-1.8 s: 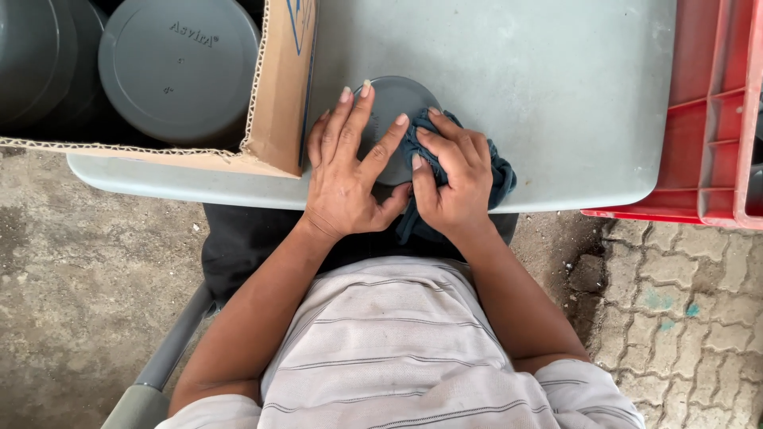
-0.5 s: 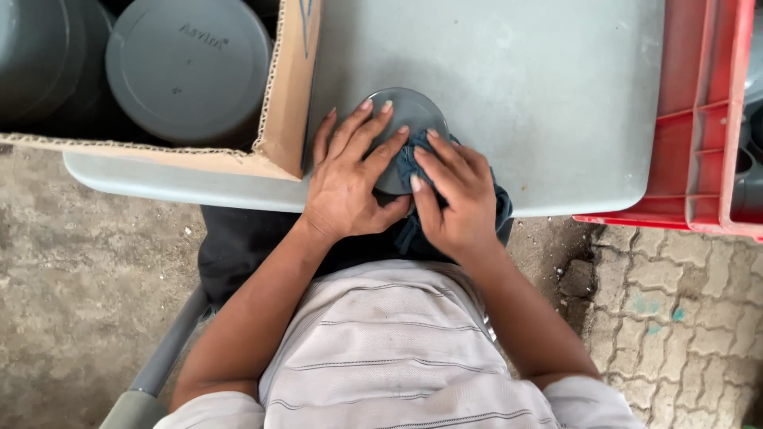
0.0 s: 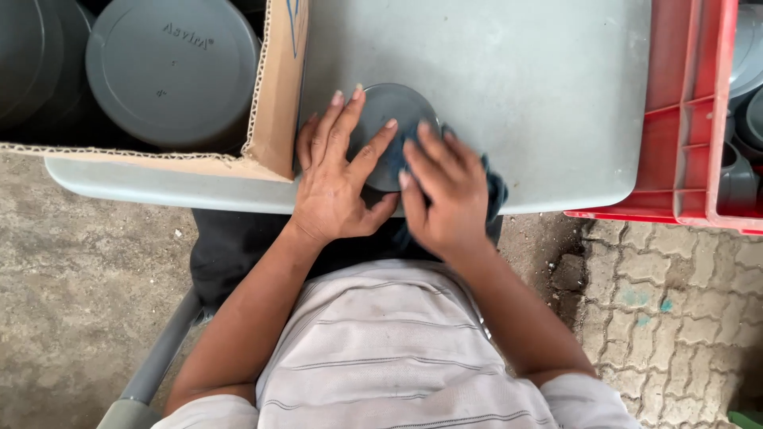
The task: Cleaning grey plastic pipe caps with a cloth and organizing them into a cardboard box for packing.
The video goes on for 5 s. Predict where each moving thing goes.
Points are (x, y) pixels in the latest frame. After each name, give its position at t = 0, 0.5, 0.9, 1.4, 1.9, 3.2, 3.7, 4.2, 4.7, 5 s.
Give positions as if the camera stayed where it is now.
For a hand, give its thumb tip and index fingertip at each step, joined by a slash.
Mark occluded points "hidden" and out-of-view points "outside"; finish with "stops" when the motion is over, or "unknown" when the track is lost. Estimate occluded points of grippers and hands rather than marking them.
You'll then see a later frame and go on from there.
small grey plastic pipe cap: (389, 133) (382, 143) (383, 141) (382, 136) (387, 142) (390, 163) (393, 162) (390, 159) (402, 160) (413, 154)
dark blue cloth: (459, 179) (445, 149) (443, 165) (438, 185) (444, 171) (442, 174) (448, 186) (442, 165) (452, 142) (464, 137)
left hand: (399, 188)/(395, 122) (397, 199)/(390, 137) (398, 199)/(394, 133) (390, 196)/(389, 126) (398, 193)/(386, 151) (406, 218)/(403, 145) (406, 216)/(410, 146) (410, 214)/(386, 139) (428, 217)/(403, 144) (417, 207)/(401, 133)
right hand: (403, 173)/(404, 143) (408, 127)/(408, 100) (411, 146)/(411, 118) (402, 186)/(403, 162) (405, 176)/(408, 149) (417, 169)/(415, 143) (417, 191)/(418, 162) (439, 205)/(431, 159) (450, 178)/(447, 141) (490, 138)/(478, 103)

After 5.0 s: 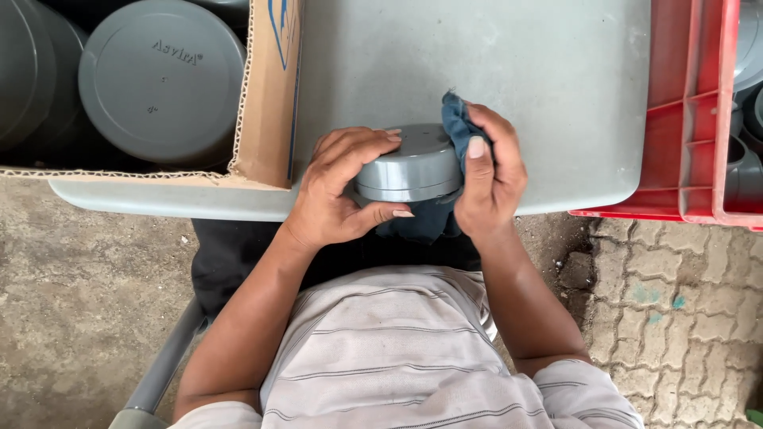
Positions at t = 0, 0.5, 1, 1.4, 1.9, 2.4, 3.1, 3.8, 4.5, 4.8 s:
small grey plastic pipe cap: (408, 163) (396, 162) (389, 171) (404, 184) (407, 183) (415, 188) (410, 178) (413, 171) (416, 160) (425, 160)
dark blue cloth: (459, 145) (445, 152) (448, 154) (458, 152) (459, 162) (467, 162) (468, 157) (473, 152) (467, 146) (472, 145)
left hand: (413, 216)/(396, 143) (398, 192)/(380, 126) (392, 192)/(372, 135) (427, 210)/(411, 152) (416, 198)/(403, 150) (414, 208)/(404, 165) (419, 213)/(412, 164) (429, 225)/(415, 161) (409, 196)/(403, 147) (426, 178)/(422, 145)
right hand: (485, 146)/(472, 111) (466, 158)/(460, 118) (456, 190)/(446, 170) (432, 185)/(430, 178) (436, 199)/(433, 187) (456, 211)/(453, 188) (453, 203)/(446, 183) (463, 198)/(460, 160) (492, 162)/(479, 129) (464, 175)/(465, 139)

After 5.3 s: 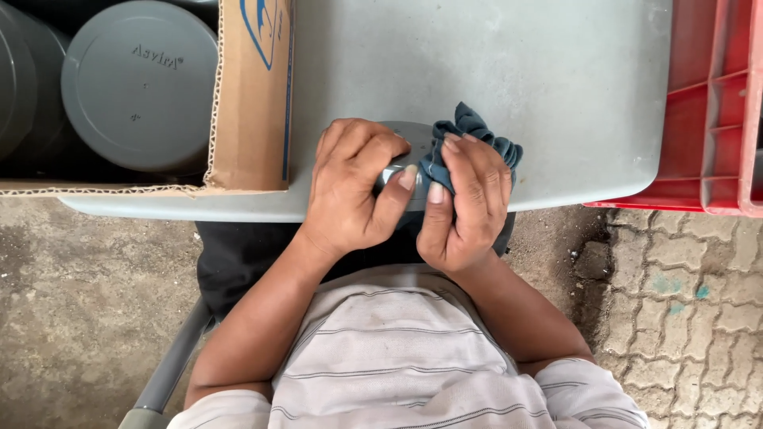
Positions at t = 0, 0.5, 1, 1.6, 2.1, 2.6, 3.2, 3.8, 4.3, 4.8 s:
small grey plastic pipe cap: (409, 162) (403, 155) (406, 157) (410, 155) (404, 146) (416, 155) (406, 154) (403, 159) (399, 160) (396, 163)
left hand: (411, 174)/(408, 155) (418, 183)/(427, 152) (405, 177)/(415, 144) (406, 174)/(416, 138) (410, 164)/(419, 134) (399, 143)/(412, 129) (413, 163)/(419, 131) (409, 192)/(408, 131) (417, 181)/(414, 128) (415, 176)/(420, 134)
right hand: (439, 183)/(445, 143) (427, 195)/(429, 153) (448, 179)/(450, 136) (443, 187)/(448, 133) (429, 175)/(422, 134) (443, 173)/(448, 152) (440, 182)/(425, 146) (453, 185)/(447, 142) (445, 186)/(436, 148) (433, 189)/(424, 154)

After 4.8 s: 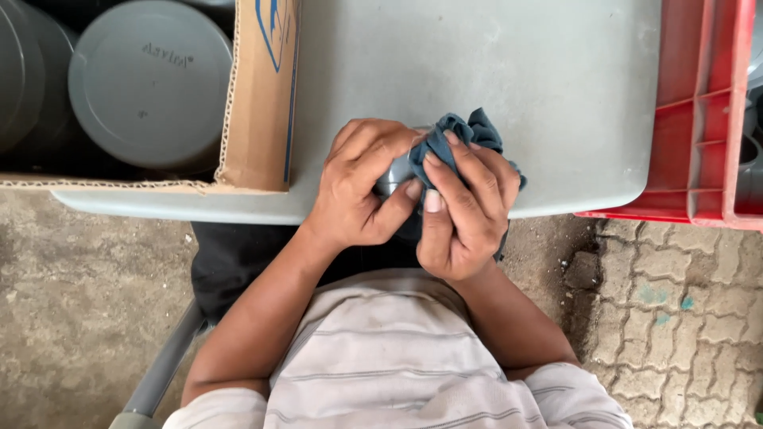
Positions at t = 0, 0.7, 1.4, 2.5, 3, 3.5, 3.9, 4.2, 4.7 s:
small grey plastic pipe cap: (401, 167) (406, 154) (416, 169) (415, 170) (416, 168) (410, 171) (405, 170) (411, 167) (398, 160)
dark blue cloth: (458, 145) (457, 161) (458, 166) (463, 161) (460, 155) (459, 142) (460, 142) (462, 146) (439, 140)
left hand: (419, 180)/(424, 139) (402, 169)/(388, 116) (403, 179)/(412, 141) (384, 171)/(398, 145) (419, 207)/(425, 141) (420, 206)/(423, 128) (421, 205)/(426, 143) (419, 201)/(419, 137) (372, 129)/(376, 94)
right hand: (436, 193)/(427, 159) (474, 167)/(466, 133) (471, 182)/(462, 149) (483, 183)/(468, 154) (477, 175)/(464, 144) (442, 181)/(429, 153) (448, 187)/(436, 156) (464, 180)/(449, 148) (427, 141)/(439, 112)

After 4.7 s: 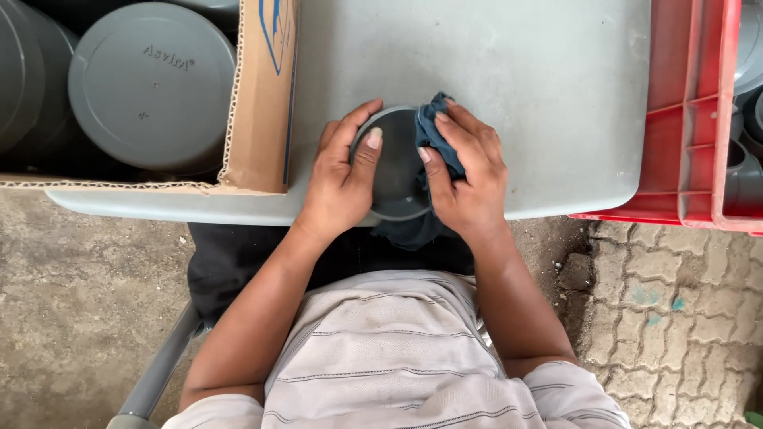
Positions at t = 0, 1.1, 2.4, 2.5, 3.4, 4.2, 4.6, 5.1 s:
small grey plastic pipe cap: (398, 163) (407, 212) (400, 205) (400, 203) (406, 218) (397, 219) (399, 210) (391, 204)
dark blue cloth: (439, 143) (443, 175) (445, 160) (452, 167) (452, 170) (454, 167) (467, 177) (463, 183)
left hand: (372, 132)/(377, 97) (399, 159)/(418, 139) (393, 150)/(401, 148) (389, 153)/(402, 149) (396, 174)/(396, 161) (387, 166)/(400, 156) (389, 165)/(384, 151) (380, 156)/(392, 149)
right hand: (426, 144)/(439, 116) (428, 162)/(412, 152) (411, 158)/(421, 139) (423, 163)/(429, 148) (417, 174)/(414, 155) (403, 176)/(401, 148) (419, 172)/(428, 157) (415, 173)/(431, 162)

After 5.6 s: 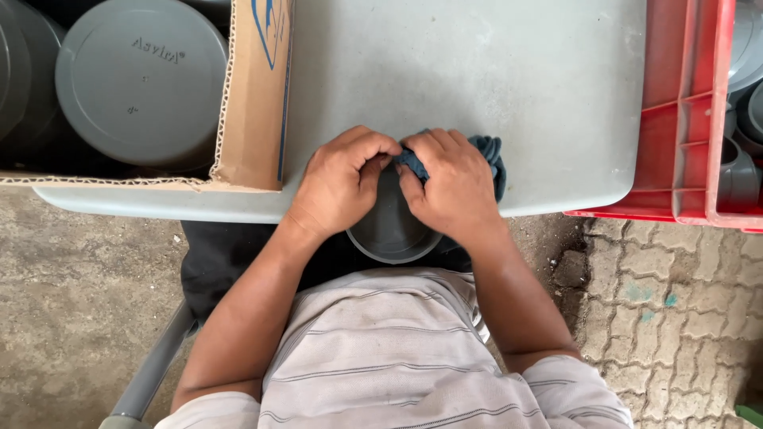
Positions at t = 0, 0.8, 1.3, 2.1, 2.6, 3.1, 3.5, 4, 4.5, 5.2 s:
small grey plastic pipe cap: (393, 213) (385, 196) (386, 199) (389, 181) (390, 188) (393, 194) (392, 201) (392, 187) stops
dark blue cloth: (455, 162) (457, 177) (453, 179) (460, 175) (454, 161) (451, 152) (458, 167) (462, 174) (462, 176) (457, 190)
left hand: (382, 155)/(396, 153) (363, 155)/(378, 142) (364, 154)/(373, 141) (370, 136)/(387, 121) (369, 136)/(382, 124) (380, 139)/(384, 126) (384, 148)/(381, 143) (375, 138)/(391, 133) (372, 138)/(388, 126) (364, 140)/(377, 139)
right hand: (401, 168)/(407, 148) (413, 166)/(427, 156) (412, 170)/(425, 157) (415, 156)/(434, 156) (411, 154)/(428, 145) (399, 152)/(408, 137) (402, 163)/(413, 147) (420, 161)/(434, 155) (429, 162)/(441, 165) (430, 175)/(449, 187)

